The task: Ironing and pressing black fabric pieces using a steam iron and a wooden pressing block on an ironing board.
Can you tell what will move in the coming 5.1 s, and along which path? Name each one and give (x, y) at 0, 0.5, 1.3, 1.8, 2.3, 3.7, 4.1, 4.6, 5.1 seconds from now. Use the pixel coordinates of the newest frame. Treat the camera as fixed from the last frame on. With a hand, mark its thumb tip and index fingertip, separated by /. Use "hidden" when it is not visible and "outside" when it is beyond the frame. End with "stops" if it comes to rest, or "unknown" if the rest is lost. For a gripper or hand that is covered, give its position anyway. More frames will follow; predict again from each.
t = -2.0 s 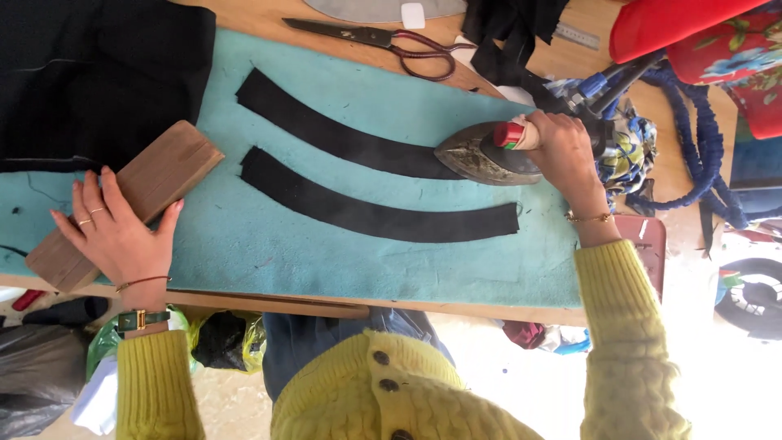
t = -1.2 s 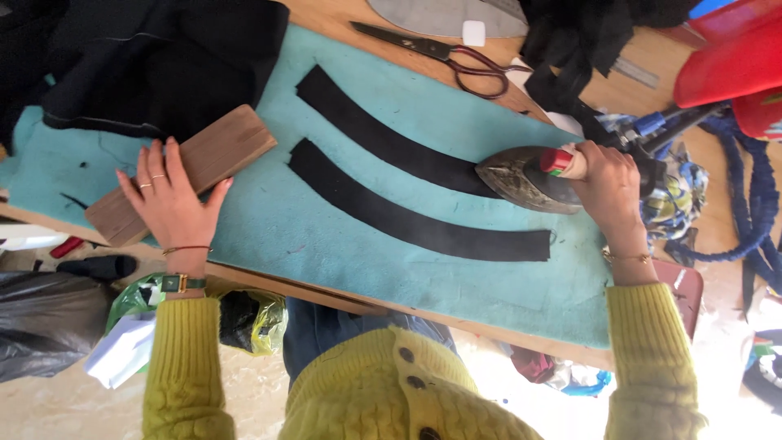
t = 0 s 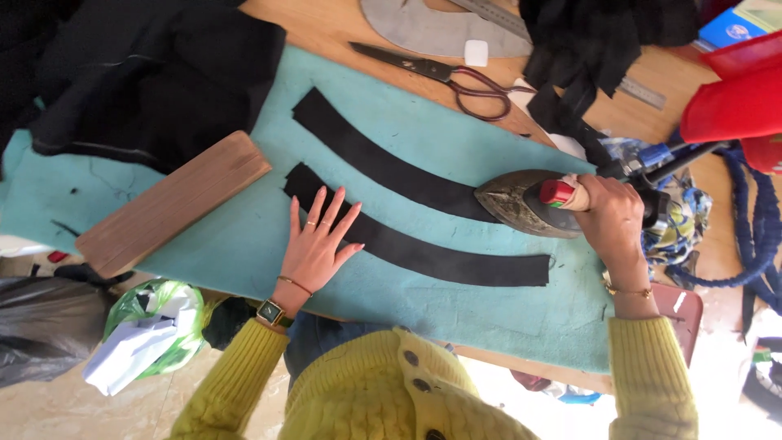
steam iron with red handle: (544, 204) (564, 250) (684, 358) (681, 351) (696, 351) stops
curved black fabric strip: (409, 252) (409, 252) (409, 252) (407, 250) (407, 251) (477, 99) stops
black trouser panel with chalk lines: (159, 86) (159, 86) (159, 86) (159, 86) (159, 86) (159, 83) (207, 83) (353, 143) (359, 151)
left hand: (363, 244)/(360, 204) (411, 303)/(427, 272) (385, 247)/(391, 223) (381, 238)/(374, 220) (348, 210)/(338, 200) (248, 101)/(236, 89) (342, 66)/(335, 51) (417, 234)/(406, 199) (468, 289)/(481, 266)
right hand: (567, 191)/(584, 198) (589, 251)/(583, 248) (726, 373)/(712, 372) (674, 386)/(683, 346) (507, 274)/(511, 267) (537, 168)/(545, 149) (533, 209)/(538, 191) (527, 223)/(528, 204) (504, 189)/(499, 193)

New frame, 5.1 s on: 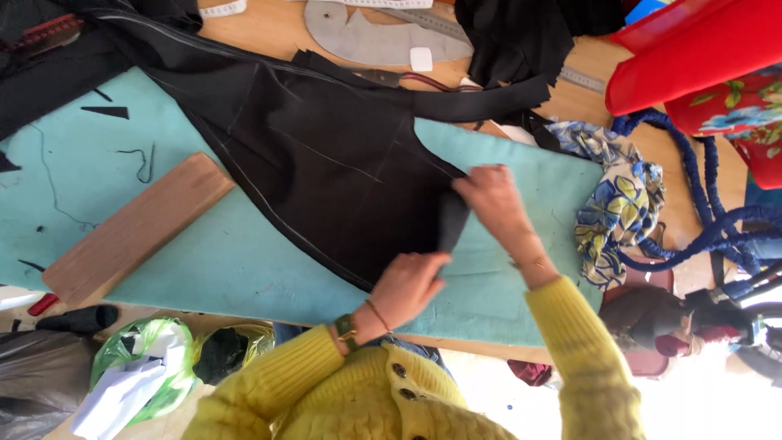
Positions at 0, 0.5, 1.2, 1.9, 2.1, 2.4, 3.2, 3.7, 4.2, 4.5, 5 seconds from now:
steam iron with red handle: (654, 320) (654, 320) (636, 338) (539, 295) (526, 286) (515, 278) (519, 276) (499, 262) (507, 265) (489, 261) (527, 276)
left hand: (441, 285)/(450, 260) (445, 318)/(450, 285) (457, 272)/(457, 266) (438, 274)/(446, 208) (433, 276)/(441, 206) (426, 246)/(439, 211) (403, 259)/(427, 207) (395, 262)/(414, 226) (390, 264)/(402, 216) stops
right hand: (464, 184)/(460, 189) (656, 351)/(693, 310) (633, 349)/(653, 316) (517, 292)/(545, 278) (503, 285)/(532, 275) (494, 286)/(525, 271) (508, 284)/(531, 273) (475, 271)/(504, 258) (492, 271)/(519, 261) (470, 268)/(501, 253) (515, 279)/(539, 271)

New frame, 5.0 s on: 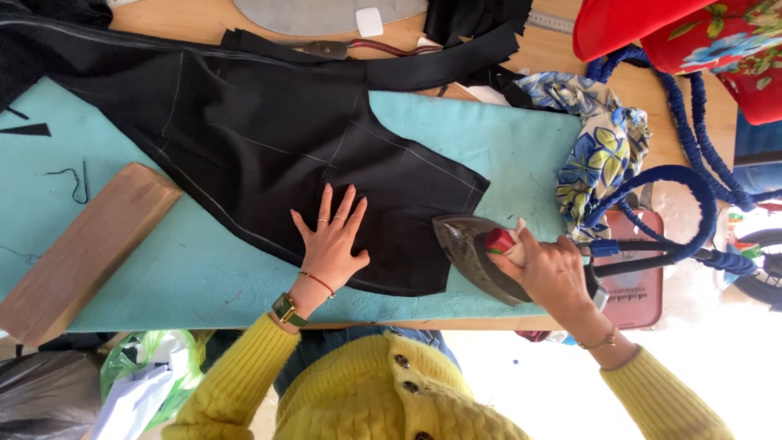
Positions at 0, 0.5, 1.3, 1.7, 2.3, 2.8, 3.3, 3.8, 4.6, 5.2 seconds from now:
steam iron with red handle: (497, 257) (544, 256) (548, 273) (548, 273) (533, 256) (484, 250) (428, 233) (425, 242) (391, 175) (408, 238)
black trouser panel with chalk lines: (291, 152) (291, 152) (245, 193) (303, 193) (276, 154) stops
left hand: (362, 255)/(365, 201) (357, 283)/(363, 248) (186, 241)/(187, 233) (293, 93)/(284, 96) (374, 242)/(377, 207) (375, 224)/(369, 203) (348, 250)/(345, 202) (350, 170)/(351, 153) (340, 146)/(342, 130) (315, 247)/(313, 246)
right hand: (491, 256)/(517, 243) (543, 246)/(577, 241) (414, 327)/(411, 321) (436, 192)/(441, 193) (540, 240)/(564, 209) (488, 270)/(499, 237) (429, 242)/(443, 216) (425, 251)/(446, 231) (388, 172)/(416, 151) (410, 253)/(432, 229)

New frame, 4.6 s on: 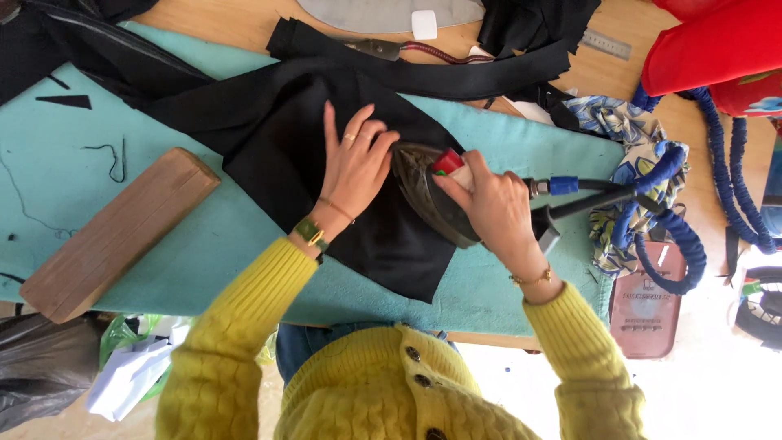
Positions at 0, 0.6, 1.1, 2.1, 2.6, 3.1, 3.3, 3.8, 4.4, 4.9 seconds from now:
steam iron with red handle: (446, 189) (453, 254) (441, 247) (465, 252) (552, 276) (591, 288) stops
black trouser panel with chalk lines: (312, 159) (312, 159) (312, 159) (312, 159) (312, 159) (312, 159) (331, 157) (264, 194) outside (142, 98)
left hand: (390, 151)/(396, 136) (353, 250)/(350, 248) (360, 236)/(358, 232) (390, 233)/(391, 226) (427, 280)/(441, 232) (407, 327)/(418, 317) (393, 306)/(400, 296) (372, 248)/(389, 199) outside (84, 176)/(86, 149)
right hand: (438, 185)/(468, 166) (450, 267)/(474, 246) (434, 260)/(456, 233) (464, 269)/(483, 243) (558, 288)/(579, 264) (487, 215)/(499, 195) (458, 177)/(476, 148) (434, 225)/(438, 223) (371, 53)/(349, 54) (275, 206)/(273, 197)

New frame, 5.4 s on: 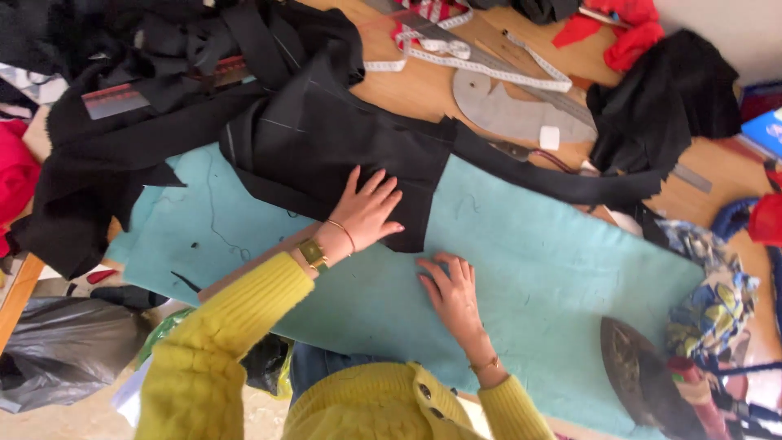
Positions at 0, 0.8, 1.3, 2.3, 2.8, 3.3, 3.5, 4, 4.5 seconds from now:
long black trouser panel: (98, 165) (98, 165) (90, 141) (418, 329) (405, 240) (370, 226) (365, 220) (429, 201) (403, 244)
left hand: (402, 227)/(399, 193) (207, 211)/(189, 191) outside/(9, 152) outside (216, 228)/(185, 208) (442, 248)/(444, 232) (450, 223)/(454, 194) (458, 181)/(488, 172) (404, 286)/(404, 290)
right hand: (422, 276)/(420, 263) (424, 271)/(420, 258) (422, 274)/(418, 260) (479, 332)/(463, 330) (634, 322)/(649, 315) (582, 284)/(585, 274) (576, 237)/(590, 211) (709, 240)/(721, 245) (551, 361)/(559, 360)

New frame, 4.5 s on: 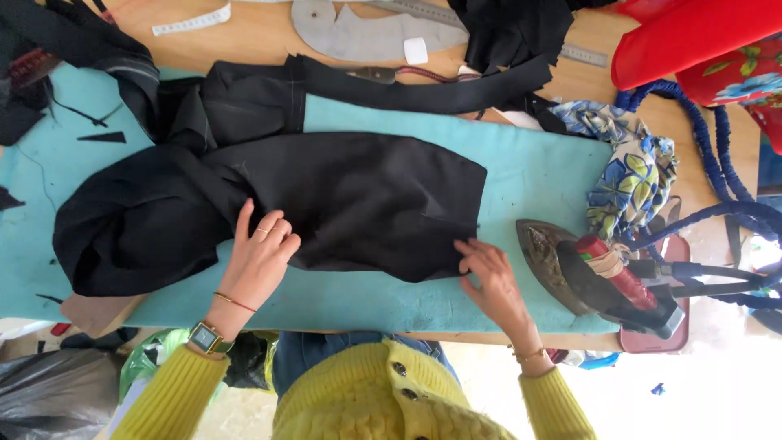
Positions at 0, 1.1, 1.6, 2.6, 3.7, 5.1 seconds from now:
steam iron with red handle: (586, 275) (580, 263) (529, 237) (478, 232) (470, 230) (500, 244)
left hand: (288, 243)/(287, 247) (453, 246)/(464, 202) (452, 249)/(470, 188) (403, 259)/(405, 185) (425, 312)/(417, 285) (422, 258)/(409, 232)
right hand: (463, 277)/(464, 273) (578, 257)/(594, 231) (531, 244)/(536, 209) (469, 235)/(488, 207) (462, 238)/(483, 211) (497, 250)/(518, 231)

